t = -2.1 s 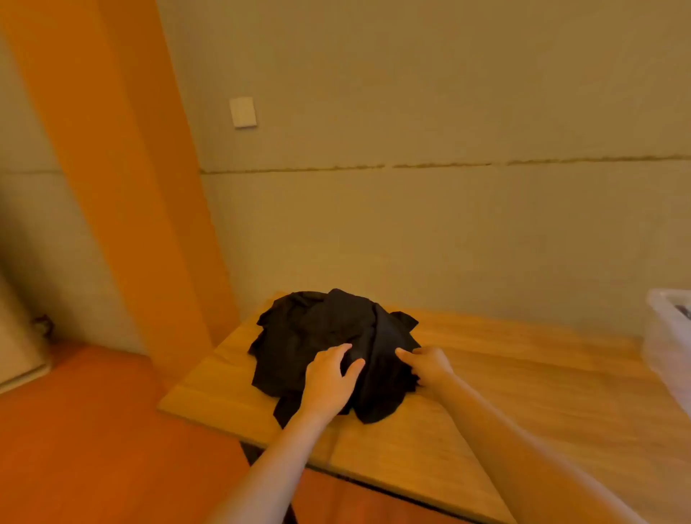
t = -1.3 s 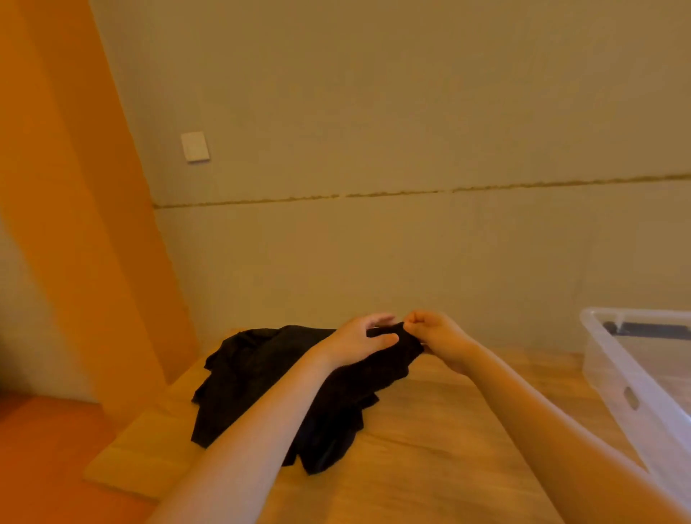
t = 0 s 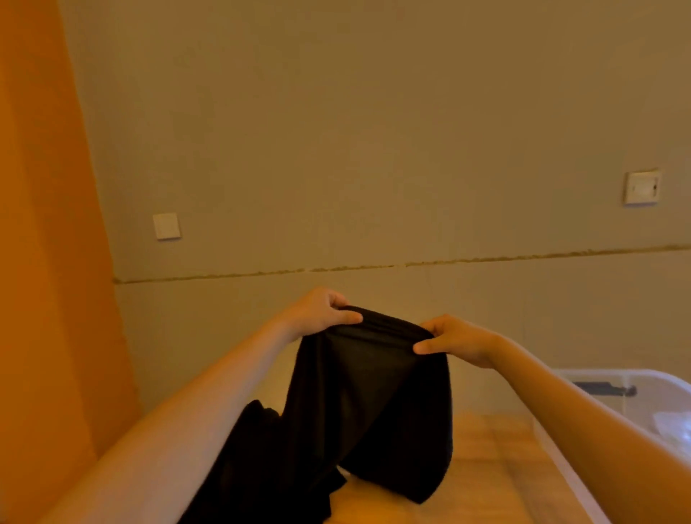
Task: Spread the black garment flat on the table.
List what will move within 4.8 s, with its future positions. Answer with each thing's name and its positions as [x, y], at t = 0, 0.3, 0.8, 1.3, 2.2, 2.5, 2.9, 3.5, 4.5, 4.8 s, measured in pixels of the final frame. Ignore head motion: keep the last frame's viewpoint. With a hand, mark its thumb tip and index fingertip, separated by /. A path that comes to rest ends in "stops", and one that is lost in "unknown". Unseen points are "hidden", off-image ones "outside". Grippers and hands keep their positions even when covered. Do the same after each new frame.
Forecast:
black sleeveless top: [367, 405] [372, 393] [443, 360] [445, 360] [416, 353] [418, 338] [430, 365] [421, 324] [427, 289] [431, 332]
left hand: [364, 314]/[352, 324] [310, 278]/[305, 287] [393, 255]/[386, 232] [387, 245]/[387, 257] [289, 251]/[287, 259] [285, 212]/[281, 230] [272, 214]/[279, 222] [297, 218]/[297, 224] [285, 182]/[297, 197] [281, 225]/[286, 229]
right hand: [405, 350]/[403, 351] [449, 284]/[442, 286] [425, 236]/[419, 245] [426, 281]/[425, 285] [542, 220]/[532, 233] [580, 174]/[574, 174] [589, 177]/[580, 182] [554, 209]/[547, 208] [587, 161]/[595, 157] [594, 182]/[589, 181]

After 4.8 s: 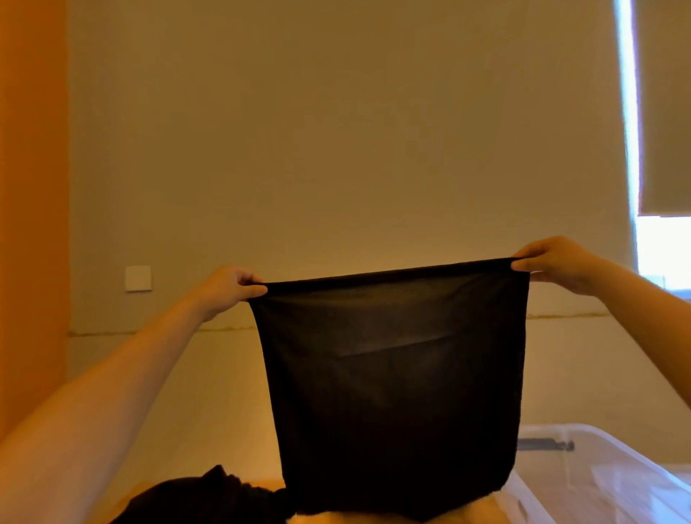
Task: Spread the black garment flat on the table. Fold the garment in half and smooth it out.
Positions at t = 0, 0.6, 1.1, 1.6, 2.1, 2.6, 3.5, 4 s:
black sleeveless top: [394, 389] [392, 414] [391, 334] [400, 368] outside outside outside outside
pile of black clothes: [200, 500] [200, 500] [200, 500] [200, 500] [200, 500] [200, 500] outside outside
left hand: [266, 289]/[270, 293] [281, 338]/[287, 339] [307, 245]/[310, 247] [274, 346]/[283, 345] outside outside outside outside
right hand: [513, 267]/[509, 266] [481, 328]/[478, 329] [476, 246]/[477, 244] [516, 312]/[509, 306] outside outside outside outside

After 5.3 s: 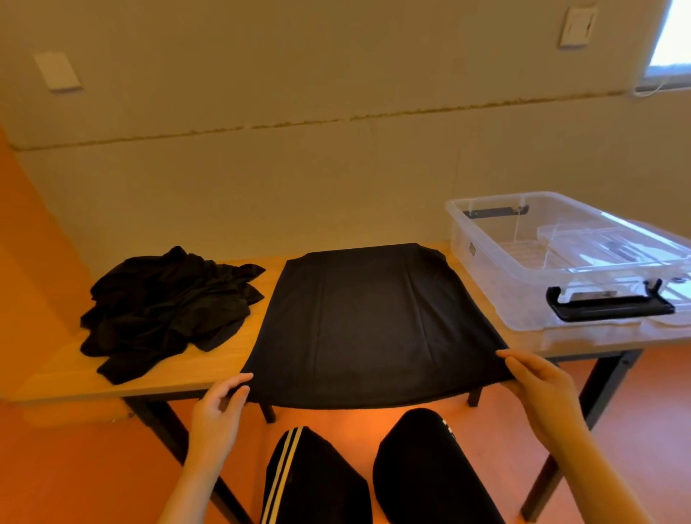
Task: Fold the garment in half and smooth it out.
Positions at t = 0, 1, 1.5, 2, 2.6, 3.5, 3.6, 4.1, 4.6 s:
black sleeveless top: [373, 324] [364, 303] [361, 323] [350, 288] [356, 276] [358, 309] [358, 310] [353, 304] [355, 293]
left hand: [251, 386]/[256, 372] [202, 345]/[218, 344] [150, 303]/[157, 300] [228, 247]/[236, 249] [313, 255]/[304, 242] [337, 281]/[328, 263] [336, 279]/[328, 264] [273, 269]/[262, 270] [284, 255]/[270, 247]
right hand: [512, 355]/[496, 350] [513, 298]/[504, 287] [544, 262]/[541, 246] [456, 231]/[450, 237] [395, 239]/[412, 224] [366, 272]/[372, 253] [364, 275]/[369, 259] [421, 253]/[425, 258] [411, 238]/[418, 234]

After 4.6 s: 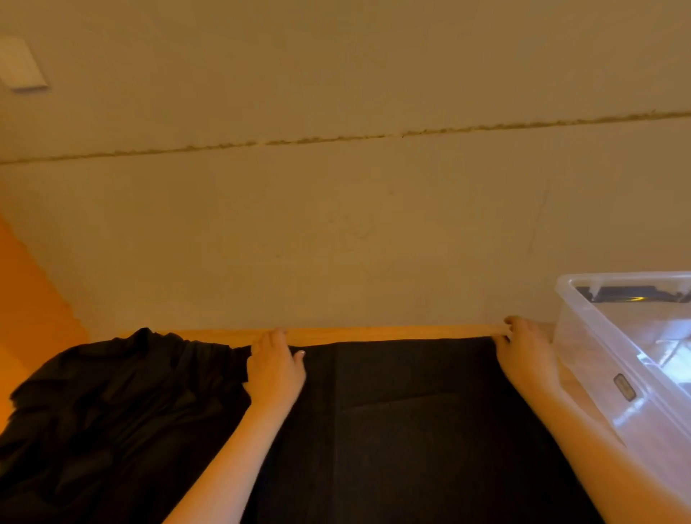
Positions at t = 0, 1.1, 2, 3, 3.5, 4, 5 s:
black sleeveless top: [410, 432] [431, 492] [436, 504] outside outside [482, 522] [411, 479]
left hand: [301, 345]/[282, 328] outside/[291, 485] outside outside [117, 329]/[149, 328] [51, 291]/[44, 388] [267, 358]/[263, 385]
right hand: [496, 332]/[506, 322] outside/[586, 483] outside outside outside outside [533, 349]/[529, 364]

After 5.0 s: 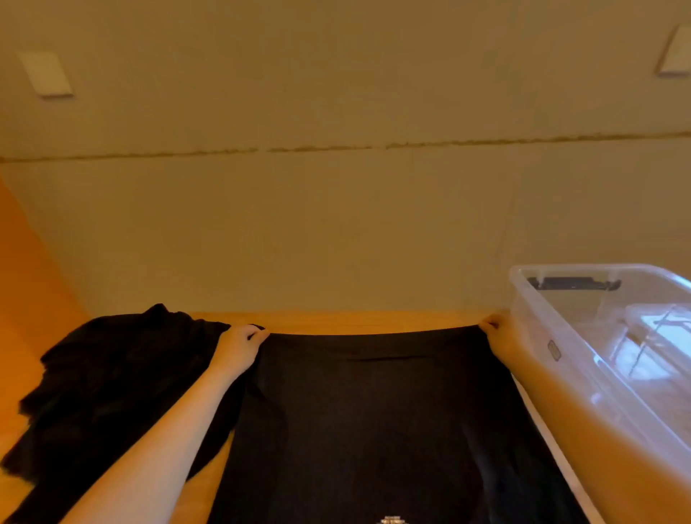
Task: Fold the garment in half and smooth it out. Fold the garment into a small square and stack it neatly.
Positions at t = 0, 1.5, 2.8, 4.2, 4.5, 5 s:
black sleeveless top: [383, 427] [397, 434] [405, 498] [392, 413] [388, 413] [391, 420]
left hand: [265, 329]/[261, 352] outside/[312, 471] [218, 519]/outside [267, 359]/[262, 345] [355, 402]/[339, 367] [311, 415]/[274, 383]
right hand: [486, 324]/[484, 337] outside/[490, 459] [589, 520]/outside [512, 366]/[513, 368] [369, 413]/[375, 372] [479, 409]/[493, 373]

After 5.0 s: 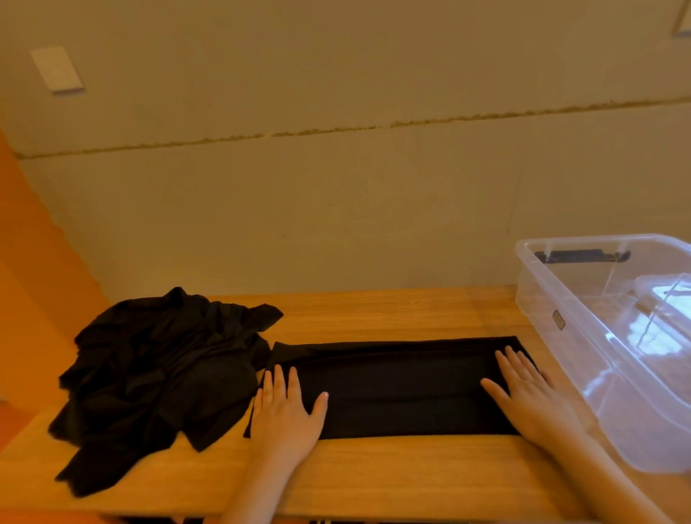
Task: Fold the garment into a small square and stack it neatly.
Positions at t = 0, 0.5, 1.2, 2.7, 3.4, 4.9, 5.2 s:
black sleeveless top: [399, 389] [408, 399] [423, 390] [444, 385] [446, 416] [431, 401] [435, 405]
left hand: [323, 385]/[287, 357] [373, 378]/[347, 347] [370, 369]/[346, 339] outside/[479, 492] [410, 458]/[424, 466] [384, 330]/[386, 330] [380, 327]/[383, 329]
right hand: [484, 377]/[499, 343] [427, 388]/[426, 350] [498, 376]/[518, 350] [512, 502]/[511, 457] [523, 484]/[523, 503] [460, 337]/[457, 337] [458, 336]/[457, 335]

